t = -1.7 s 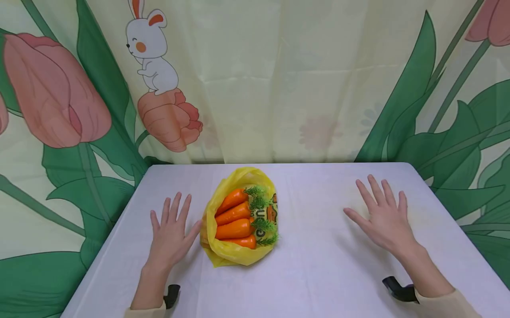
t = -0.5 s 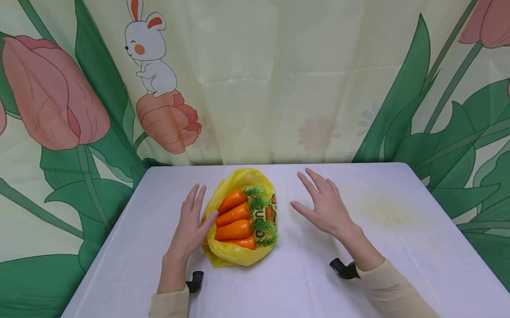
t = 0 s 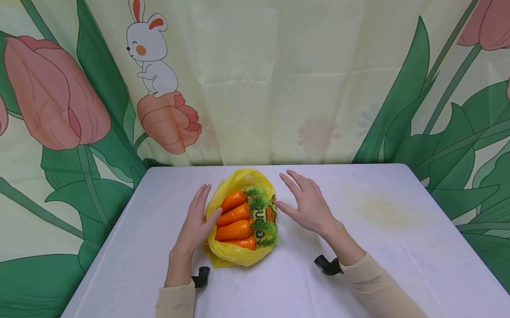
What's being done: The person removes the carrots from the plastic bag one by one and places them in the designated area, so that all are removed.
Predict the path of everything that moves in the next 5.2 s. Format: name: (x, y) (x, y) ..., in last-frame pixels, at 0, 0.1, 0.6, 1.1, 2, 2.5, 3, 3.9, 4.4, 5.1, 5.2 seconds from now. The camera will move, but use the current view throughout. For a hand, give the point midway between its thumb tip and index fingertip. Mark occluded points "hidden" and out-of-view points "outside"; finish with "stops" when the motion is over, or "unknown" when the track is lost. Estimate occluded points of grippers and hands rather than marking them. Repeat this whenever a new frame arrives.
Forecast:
orange carrot with green leaves: (234, 215) (234, 215) (234, 215) (234, 215) (234, 215) (234, 215) (232, 216) (233, 216) (239, 210) (253, 202) (256, 201)
right hand: (282, 189) (278, 190) (266, 190) (253, 192) (238, 205) (234, 212) (234, 217) (235, 216) (244, 211) (265, 202) (267, 201)

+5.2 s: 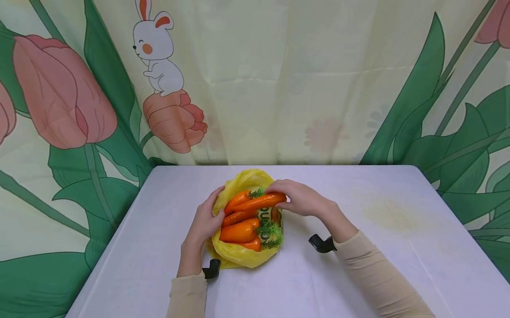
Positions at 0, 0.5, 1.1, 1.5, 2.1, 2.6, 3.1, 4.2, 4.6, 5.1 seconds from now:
orange carrot with green leaves: (261, 202) (272, 197) (284, 192) (294, 190) (302, 187) (306, 188) stops
right hand: (273, 202) (282, 198) (296, 193) (306, 192) (313, 188) (317, 188) (318, 188) stops

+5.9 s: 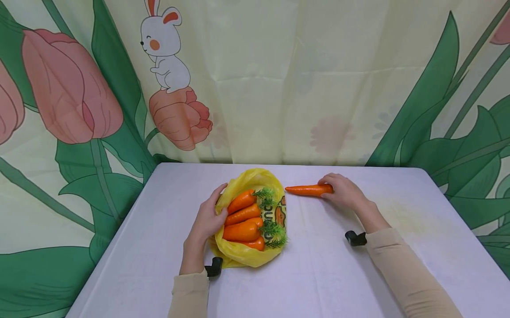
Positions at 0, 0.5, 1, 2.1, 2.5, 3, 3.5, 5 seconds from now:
right hand: (324, 191) (324, 187) (324, 187) (304, 189) (289, 188) (271, 190) (257, 192) (243, 202)

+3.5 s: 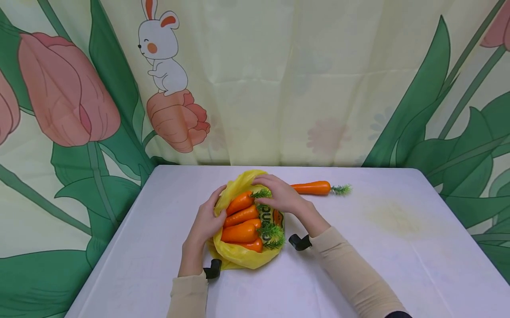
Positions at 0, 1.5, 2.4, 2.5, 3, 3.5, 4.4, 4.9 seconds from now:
orange carrot with green leaves: (239, 202) (239, 204) (247, 199) (250, 199) (268, 195) (286, 194) (301, 194) (305, 196)
right hand: (255, 194) (241, 203) (257, 198) (262, 197) (281, 195) (299, 195) (314, 195) (318, 197)

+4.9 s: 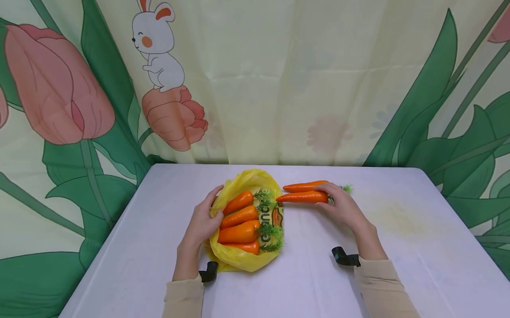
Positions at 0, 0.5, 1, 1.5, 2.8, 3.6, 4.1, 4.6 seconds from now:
right hand: (319, 197) (325, 196) (325, 200) (326, 200) (323, 195) (287, 196) (261, 202) (244, 212)

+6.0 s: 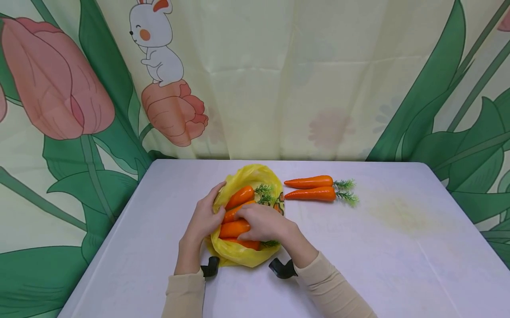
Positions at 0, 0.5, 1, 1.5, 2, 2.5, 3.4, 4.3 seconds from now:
thick orange carrot with green leaves: (237, 229) (239, 226) (247, 221) (260, 213) (277, 207) (292, 203) (308, 204) (311, 204)
right hand: (236, 230) (244, 226) (257, 220) (271, 213) (287, 207) (302, 203) (316, 204) (323, 204)

